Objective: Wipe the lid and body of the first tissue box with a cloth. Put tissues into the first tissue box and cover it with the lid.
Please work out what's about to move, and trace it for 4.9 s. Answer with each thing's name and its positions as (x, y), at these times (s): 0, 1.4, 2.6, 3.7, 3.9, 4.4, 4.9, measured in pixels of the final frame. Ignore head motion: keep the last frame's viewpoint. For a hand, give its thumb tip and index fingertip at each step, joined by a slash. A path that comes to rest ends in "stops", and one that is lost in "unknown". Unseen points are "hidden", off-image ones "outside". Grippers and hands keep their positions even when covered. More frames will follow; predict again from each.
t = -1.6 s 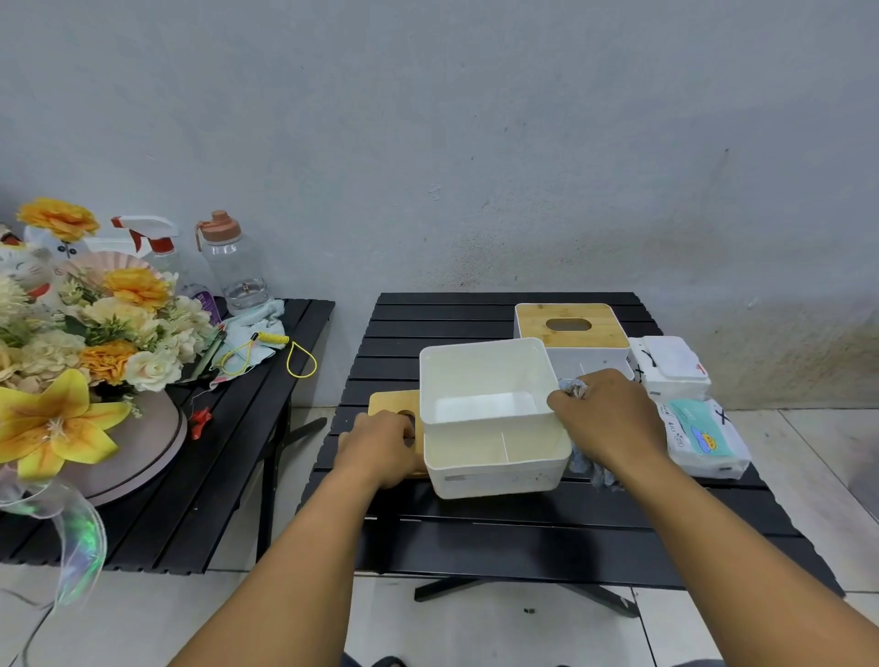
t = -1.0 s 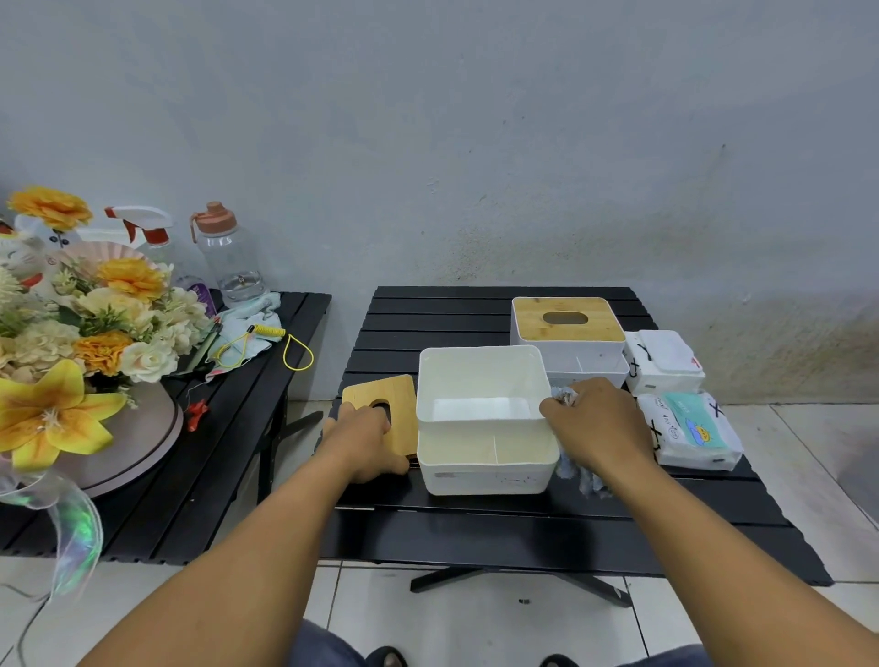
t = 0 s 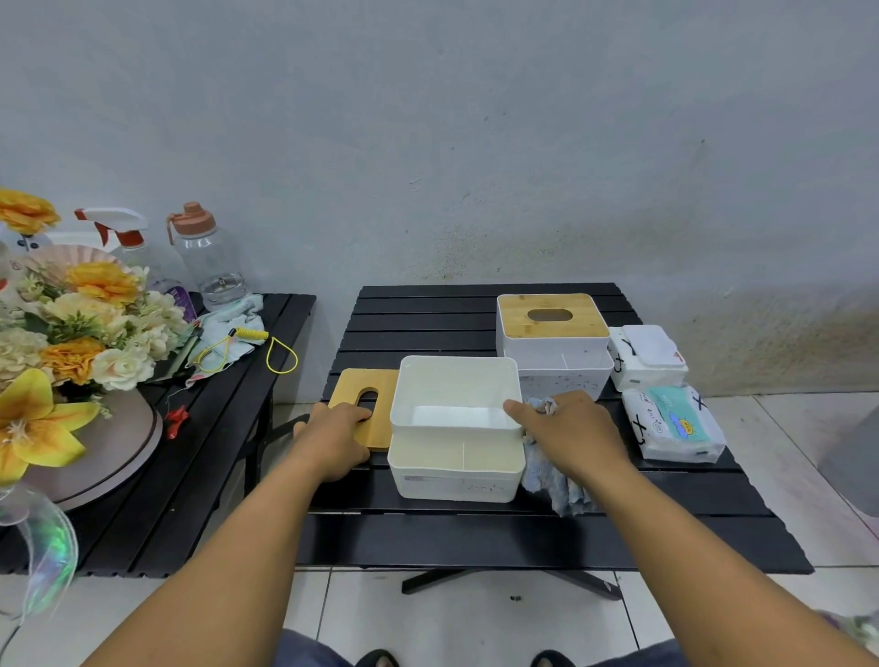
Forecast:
cream plastic tissue box: (456, 429) (476, 452) stops
tissue pack with teal label: (673, 421) (673, 421) (652, 360) (438, 351) (441, 355) (443, 357) (448, 361)
blue striped cloth: (554, 470) (581, 480) stops
left hand: (363, 451)/(366, 411) (377, 424)/(354, 437) (383, 401)/(371, 397) (399, 331)/(458, 323) (406, 335)/(466, 331) (413, 334)/(478, 337) (424, 343)/(478, 341)
right hand: (508, 396)/(547, 432) (609, 425)/(606, 428) (632, 375)/(671, 359) (479, 333)/(479, 334) (454, 379)/(461, 358) (458, 370)/(462, 381) (468, 353)/(472, 363)

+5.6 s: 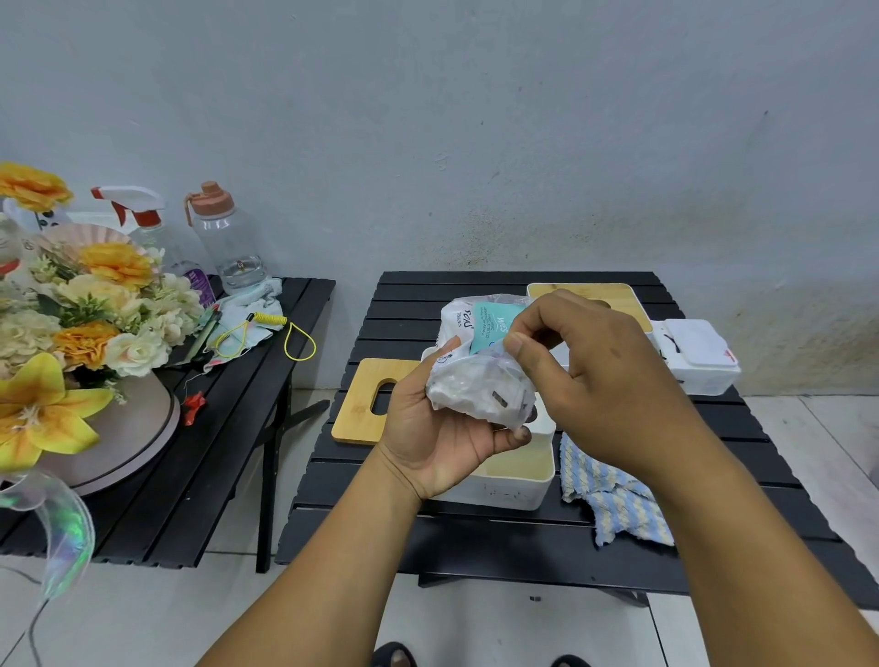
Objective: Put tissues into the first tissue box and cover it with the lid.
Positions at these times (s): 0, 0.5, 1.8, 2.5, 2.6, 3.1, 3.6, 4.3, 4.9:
tissue pack with teal label: (482, 360) (490, 366) (507, 388) (490, 374) (494, 375) (506, 402) (500, 396) (495, 394) (490, 387)
left hand: (462, 343)/(518, 344) (485, 355)/(537, 364) (499, 370)/(542, 377) (473, 351)/(522, 355) (473, 354)/(524, 354) (497, 357)/(531, 356) (496, 359)/(493, 359) (481, 358)/(476, 339) (467, 342)/(459, 316)
right hand: (511, 339)/(514, 352) (575, 268)/(577, 294) (585, 286)/(575, 295) (589, 259)/(587, 298) (544, 275)/(561, 309) (527, 333)/(536, 330) (508, 344)/(516, 356) (503, 351)/(522, 344) (513, 328)/(515, 330)

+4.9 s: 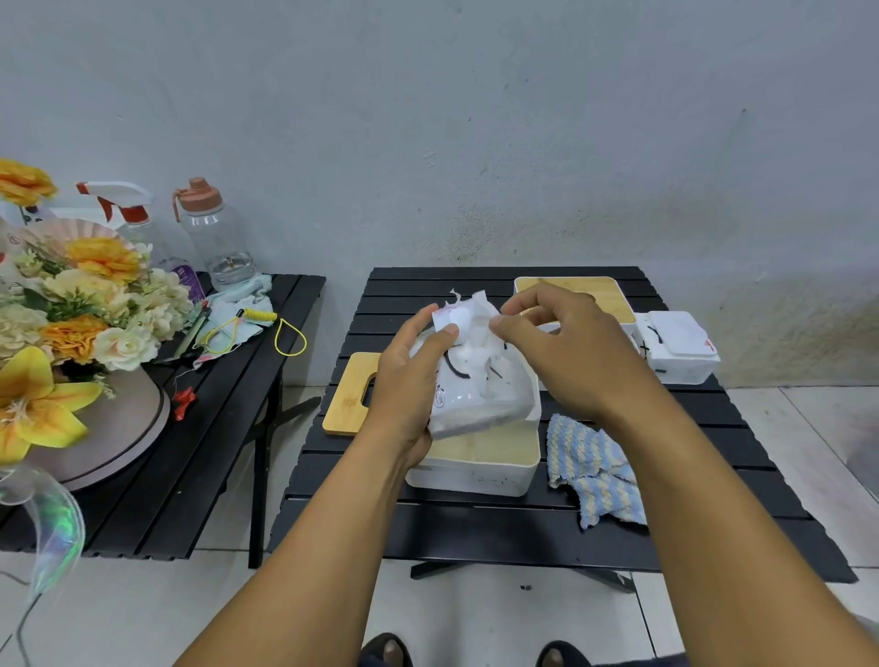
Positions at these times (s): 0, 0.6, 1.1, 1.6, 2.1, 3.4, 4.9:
slotted bamboo lid: (357, 393) (357, 393) (357, 393) (357, 393) (357, 393) (357, 393) (465, 309)
tissue pack with teal label: (477, 374) (461, 344) (470, 354) (474, 365) (464, 373) (470, 391) (470, 391)
left hand: (454, 331)/(447, 307) (435, 312)/(422, 310) (444, 331)/(409, 291) (442, 345)/(432, 327) (437, 356)/(417, 342) (382, 348)/(373, 351) (452, 370)/(462, 340)
right hand: (498, 316)/(500, 318) (462, 350)/(483, 331) (514, 350)/(529, 349) (473, 399)/(495, 361) (478, 406)/(493, 376) (499, 355)/(512, 349) (541, 353)/(533, 388)

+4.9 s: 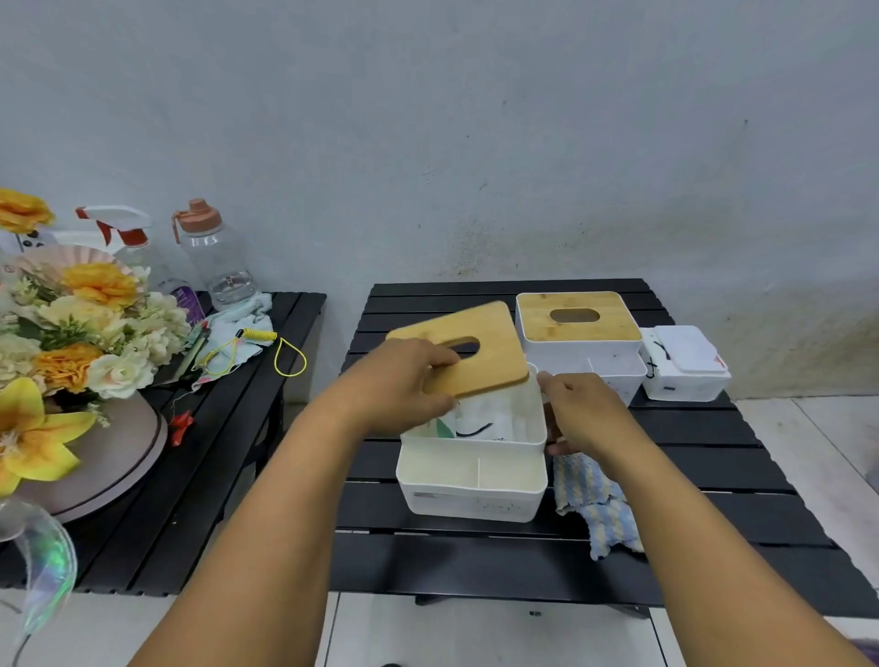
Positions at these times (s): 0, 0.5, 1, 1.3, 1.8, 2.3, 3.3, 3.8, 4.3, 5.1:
slotted bamboo lid: (459, 351) (489, 385) (490, 396) (486, 396) (480, 399) (480, 399) (466, 393) (469, 402) (458, 392) (464, 387)
tissue pack with teal label: (475, 419) hidden hidden hidden hidden hidden (464, 390) (478, 380) (480, 371) (473, 369)
left hand: (452, 395)/(462, 363) (468, 426)/(475, 409) (471, 433)/(487, 396) (468, 431)/(487, 393) (483, 429)/(491, 396) (495, 419)/(494, 396) (422, 369)/(434, 401) (443, 379)/(427, 357) (452, 379)/(426, 345) (447, 374)/(430, 347)
right hand: (545, 375)/(537, 411) (544, 356)/(533, 364) (533, 372)/(531, 359) (531, 375)/(532, 361) (528, 376)/(526, 364) (525, 371)/(520, 367) (513, 367)/(495, 381) (529, 352)/(541, 339) (501, 363)/(510, 381) (493, 351)/(500, 371)

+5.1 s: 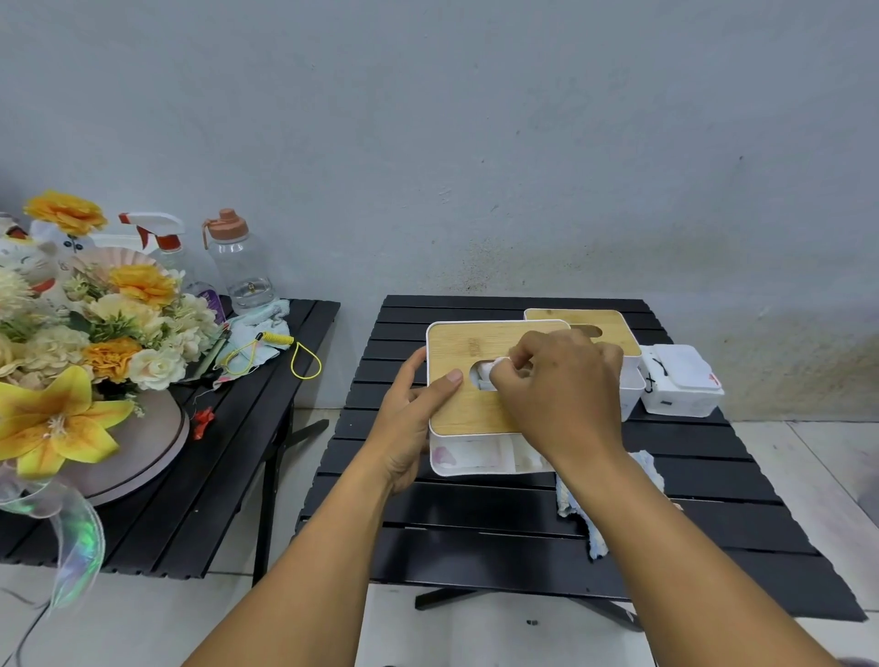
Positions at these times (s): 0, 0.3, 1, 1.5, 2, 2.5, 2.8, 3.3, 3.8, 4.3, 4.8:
cream plastic tissue box: (492, 437) (492, 436) (497, 440) (499, 446) (491, 446) (489, 450) (489, 448) (483, 436) (466, 434) (446, 401) (444, 378)
slotted bamboo lid: (497, 375) (496, 373) (496, 379) (499, 391) (491, 392) (491, 397) (489, 395) (480, 383) (467, 383) (444, 357) (443, 339)
tissue pack with teal label: (488, 374) (491, 371) (488, 394) (497, 363) (482, 377) (486, 382) (471, 378) (465, 365) (452, 364) (436, 338) (437, 319)
left hand: (464, 377)/(445, 353) (460, 377)/(449, 355) (458, 378)/(449, 360) (458, 384)/(458, 376) (454, 386)/(453, 380) (454, 390)/(455, 386) (456, 383)/(462, 383) (444, 377)/(453, 384) (428, 375)/(437, 397) (406, 360)/(409, 380) (403, 340)/(407, 358)
right hand: (508, 357)/(513, 376) (506, 360)/(517, 354) (508, 354)/(517, 377) (515, 319)/(513, 312) (493, 351)/(494, 351) (491, 353)/(492, 348) (457, 369)/(486, 330) (543, 362)/(547, 344) (516, 368)/(496, 383) (490, 362)/(481, 376) (487, 351)/(472, 360)

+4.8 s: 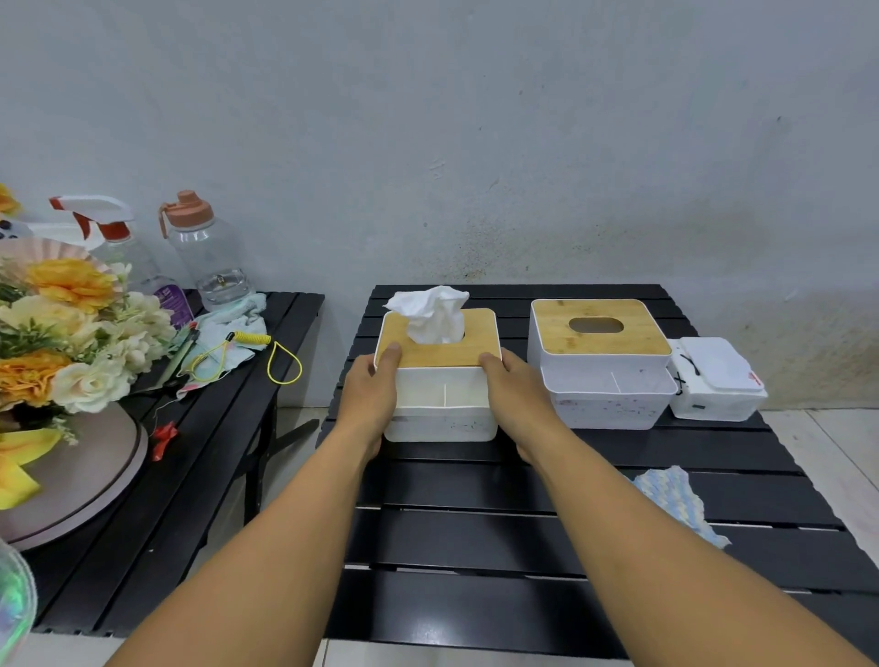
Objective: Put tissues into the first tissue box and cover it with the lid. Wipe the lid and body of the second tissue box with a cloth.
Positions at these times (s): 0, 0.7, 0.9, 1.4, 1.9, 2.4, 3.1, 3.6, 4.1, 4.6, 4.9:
blue striped cloth: (676, 502) (676, 502) (676, 502) (676, 502) (667, 533) (790, 544) (706, 525) (690, 515) (694, 527) (700, 515) (707, 520)
white speckled tissue box: (602, 377) (602, 377) (602, 377) (602, 377) (611, 381) (607, 432) (601, 540) (639, 553) stops
slotted bamboo lid: (597, 326) (597, 326) (597, 326) (597, 326) (603, 328) (588, 367) (563, 441) (563, 436) (564, 412) (439, 415) (404, 462)
left hand: (391, 341)/(396, 361) (376, 343)/(385, 362) (377, 374)/(377, 382) (602, 409)/(589, 383) (579, 396)/(568, 399) (568, 447)/(553, 453) (567, 550)/(529, 540) (633, 474)/(575, 472) (655, 456)/(576, 448) (479, 446)/(410, 462) (451, 487)/(394, 491)
right hand: (490, 353)/(473, 363) (503, 345)/(492, 378) (535, 356)/(522, 374) (698, 416)/(684, 420) (591, 562)/(611, 488) (743, 487)/(742, 494) (661, 459)/(658, 478) (647, 455)/(643, 467) (640, 442)/(634, 466) (667, 440)/(660, 459) (675, 440)/(669, 467)

